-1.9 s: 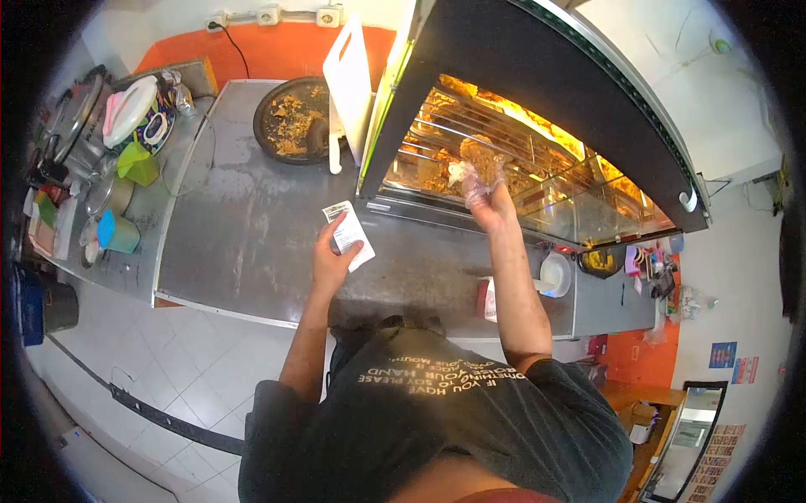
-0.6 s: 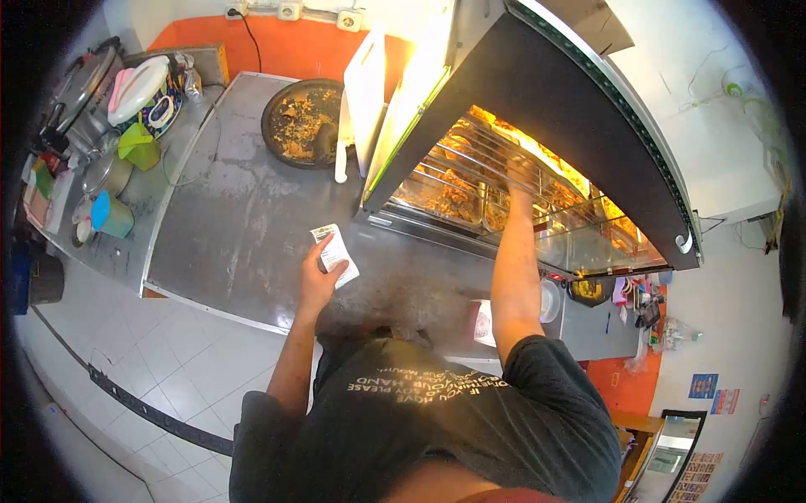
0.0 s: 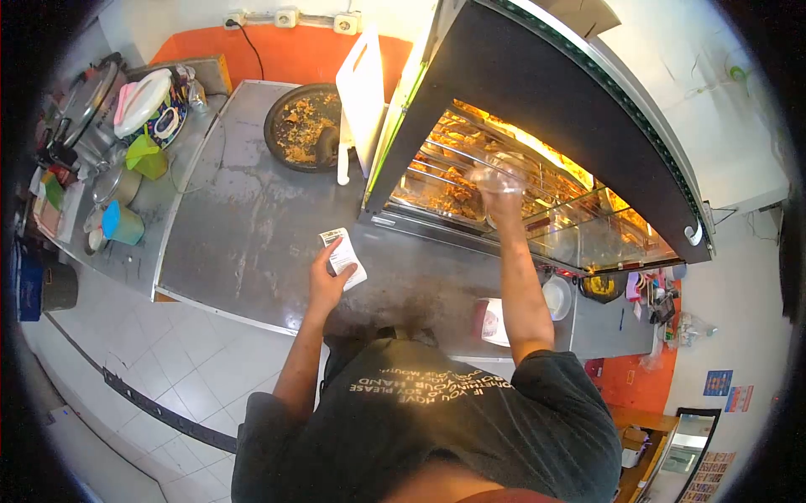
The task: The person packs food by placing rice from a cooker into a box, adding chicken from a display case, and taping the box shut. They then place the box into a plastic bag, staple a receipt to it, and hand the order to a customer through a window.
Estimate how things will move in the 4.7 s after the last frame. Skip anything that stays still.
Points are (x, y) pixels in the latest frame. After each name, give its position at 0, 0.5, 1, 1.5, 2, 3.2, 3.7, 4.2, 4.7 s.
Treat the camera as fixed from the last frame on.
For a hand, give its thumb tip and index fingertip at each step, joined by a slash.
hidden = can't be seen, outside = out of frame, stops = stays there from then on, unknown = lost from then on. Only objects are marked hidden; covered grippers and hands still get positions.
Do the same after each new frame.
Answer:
white paper receipt: (344, 257) (361, 260) (434, 288) (342, 218) (279, 125) (351, 306) (584, 369) (638, 340) (657, 321)
white and red takeaway box: (492, 322) (492, 322) (492, 322) (492, 322) (492, 322) (520, 327) (515, 324) (567, 354) (611, 321)
fried chicken piece: (494, 179) (464, 259) (513, 322) (516, 324) (516, 324) (516, 324) (507, 320) (563, 350) (607, 321)
small clear plastic food wrap: (502, 180) (472, 272) (518, 327) (401, 250) hidden hidden hidden hidden hidden
sliding glass display door: (567, 229) (567, 229) (567, 229) (567, 229) (557, 210) (471, 166) (471, 166) (471, 166) hidden
left hand: (355, 267)/(344, 239) (367, 269)/(359, 241) (430, 300)/(431, 270) (387, 244)/(344, 215) (326, 130)/(285, 110) (362, 321)/(327, 274) (566, 385)/(585, 349) (621, 359)/(638, 327) (645, 335)/(655, 312)
right hand: (482, 174)/(485, 163) (487, 261)/(474, 250) (515, 329)/(519, 323) (403, 273)/(403, 248) (540, 231)/(552, 221) (494, 314)/(489, 318) (526, 329)/(524, 330) (579, 357)/(574, 356) (616, 328)/(611, 330)

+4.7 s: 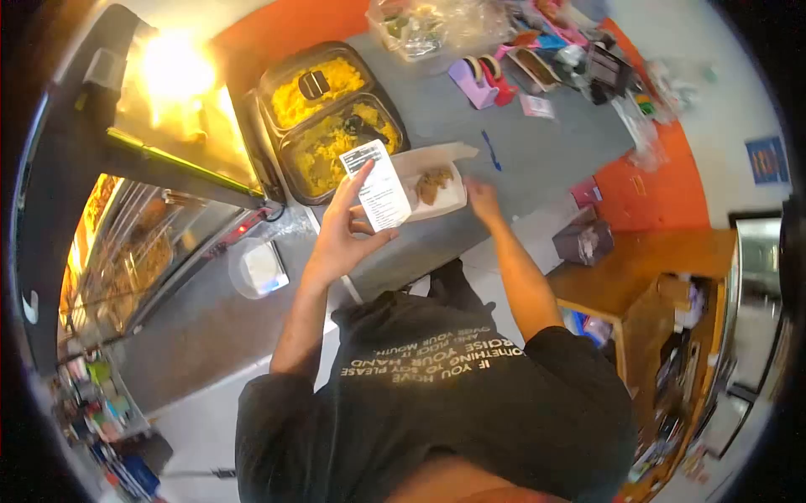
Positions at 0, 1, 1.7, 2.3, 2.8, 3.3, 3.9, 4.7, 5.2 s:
white paper receipt: (377, 185) (487, 165) stops
white and red takeaway box: (429, 185) (429, 178) (429, 178) (429, 178) (429, 178) (429, 178) (429, 178) (438, 170) (437, 171)
fried chicken piece: (433, 185) (444, 162) (444, 162) (444, 162) (444, 162) (444, 162) (444, 162) (444, 162) (451, 163)
blue pen: (490, 150) (516, 175) (515, 189) (525, 196) (494, 166) stops
left hand: (390, 234)/(371, 162) (502, 178)/(492, 152) (500, 183)/(494, 152) (502, 185)/(493, 154) (505, 187)/(493, 152) (512, 163)/(500, 143) (542, 109)/(533, 96) (396, 207)/(403, 202) (439, 190)/(409, 191)
right hand: (466, 181)/(465, 187) (515, 164)/(512, 167) (516, 174)/(512, 173) (522, 180)/(517, 180) (510, 167)/(502, 157) (559, 29)/(558, 28) (561, 11)/(556, 6) (451, 115)/(432, 111) (464, 150)/(457, 136)

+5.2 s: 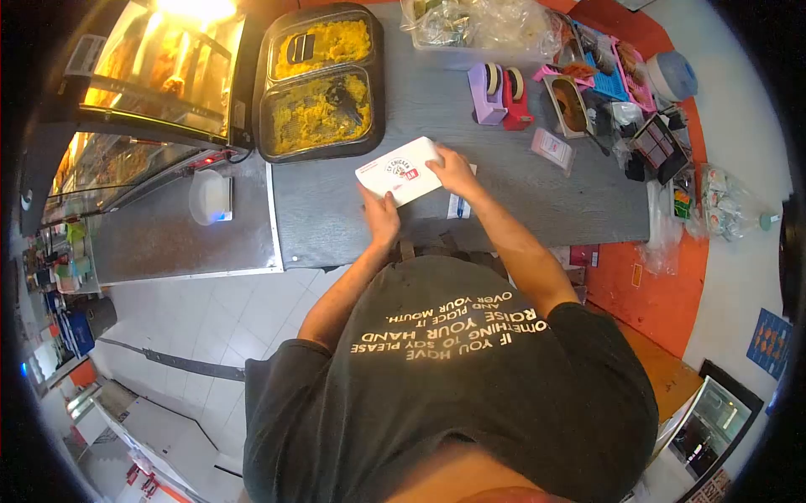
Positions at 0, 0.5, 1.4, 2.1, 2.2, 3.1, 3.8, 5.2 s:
white paper receipt: (460, 202) (460, 202) (460, 202) (460, 202) (460, 202) (460, 202) (460, 202) (381, 177)
white and red takeaway box: (399, 174) (403, 175) (411, 175) (419, 173) (418, 173) (469, 158) (548, 199) (552, 204)
left hand: (389, 193)/(360, 182) (360, 179)/(366, 186) (394, 213)/(415, 177) (421, 210)/(424, 182) (423, 208)/(425, 180) (469, 197)/(481, 164) (568, 252)/(568, 219) (386, 177)/(371, 169)
right hand: (428, 164)/(430, 148) (431, 140)/(431, 144) (441, 189)/(426, 174) (535, 109)/(538, 107) (521, 104)/(517, 111) (511, 170)/(509, 180) (559, 212)/(565, 198) (514, 125)/(509, 125)

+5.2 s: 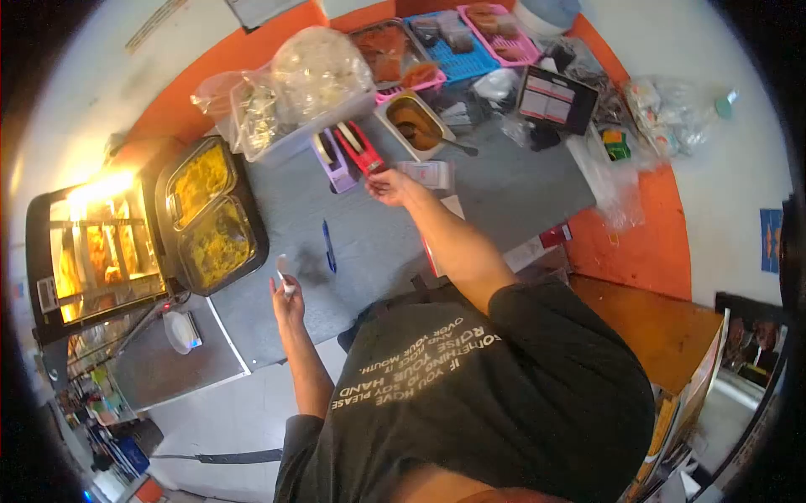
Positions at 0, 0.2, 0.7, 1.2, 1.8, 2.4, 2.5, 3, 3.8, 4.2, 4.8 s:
white paper receipt: (285, 277) (328, 254) (442, 231) (445, 228) hidden hidden hidden hidden (446, 231) (450, 242) (450, 242)
white and red takeaway box: (442, 233) (442, 233) (446, 235) (444, 233) (445, 209) (450, 218) (449, 220) (446, 223) (449, 237) (454, 243) (454, 243)
left hand: (282, 280)/(274, 274) (318, 257)/(314, 243) (450, 245)/(450, 227) (447, 241)/(444, 225) (447, 260)/(446, 218) (452, 246)/(451, 221) (452, 251)/(448, 221) (453, 273)/(453, 235) (446, 282)/(463, 243) (489, 324)/(503, 298) (523, 387)/(529, 367)
right hand: (370, 177)/(368, 177) (378, 189)/(378, 189) (478, 221)/(477, 226) (443, 208)/(453, 203) (365, 156)/(368, 161) (379, 168)/(383, 171) (376, 169)/(377, 175) (383, 188)/(384, 194) (456, 269)/(468, 271) (626, 407)/(628, 406) (666, 477)/(662, 495)

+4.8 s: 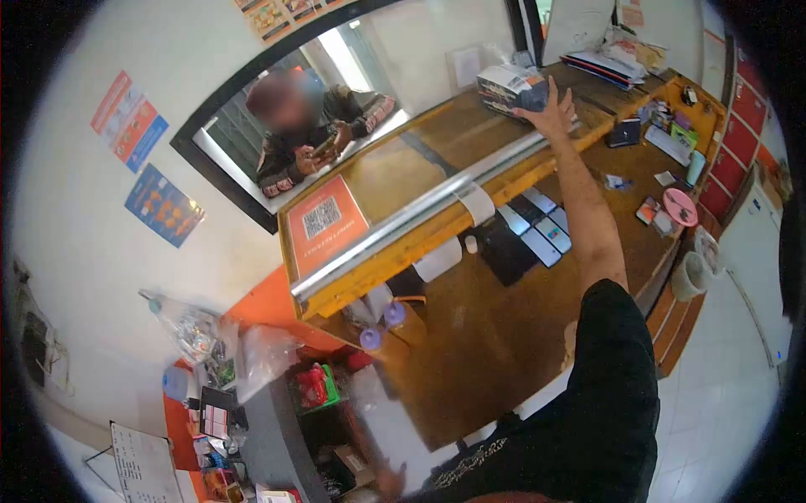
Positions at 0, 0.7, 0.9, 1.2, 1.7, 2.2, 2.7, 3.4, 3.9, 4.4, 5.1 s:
white paper receipt: (279, 501) (279, 501) (279, 501) (279, 501) (279, 501) (272, 501) (263, 478) hidden hidden (273, 480) (251, 455)
white and red takeaway box: (277, 495) (277, 495) (277, 495) (277, 495) (277, 495) (281, 499) (285, 478) (303, 480) (303, 480) (296, 486) (269, 462)
bagged dark food boxes with receipt: (511, 92) (474, 103) (419, 133) (366, 155) (246, 238) stops
right hand: (514, 111)/(552, 77) (496, 113)/(500, 79) (446, 137)/(440, 102) (373, 171)/(380, 128) (272, 370)/(266, 347) (256, 473)/(251, 467) (237, 445)/(232, 441) (263, 485)/(261, 485) (247, 478)/(242, 474) (285, 347)/(286, 345) (260, 350)/(261, 349)

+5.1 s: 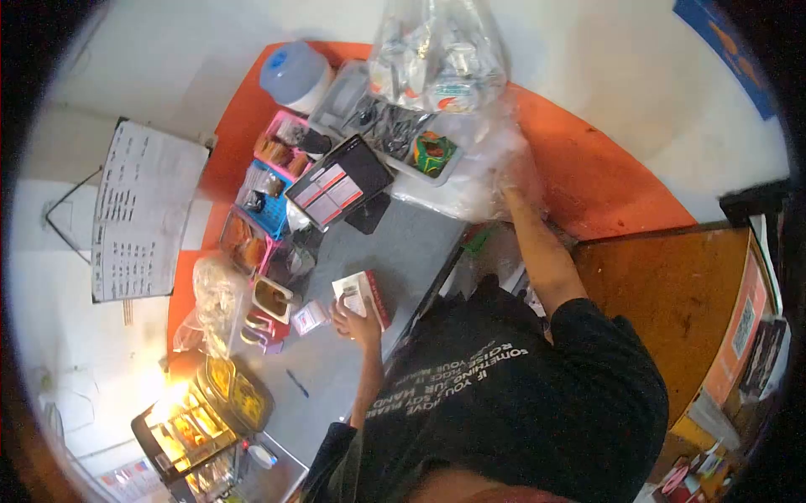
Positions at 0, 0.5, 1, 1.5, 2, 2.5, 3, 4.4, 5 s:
clear plastic carrier bag: hidden hidden hidden (517, 184) (521, 184) (519, 173) (510, 170) (597, 272) (556, 385)
left hand: (366, 297)/(339, 296) (392, 290)/(368, 280) (398, 306)/(378, 293) (391, 311)/(372, 300) (418, 285)/(405, 271) (483, 275)/(482, 257) (565, 190)/(552, 170) (341, 92)/(332, 94) (290, 64)/(292, 61)
right hand: (495, 166)/(493, 162) (496, 158)/(496, 152) (483, 169)/(485, 155) (496, 162)/(496, 157) (521, 162)/(520, 160) (522, 142)/(521, 137) (531, 155)/(531, 152) (675, 255)/(673, 255) (639, 392)/(628, 392)

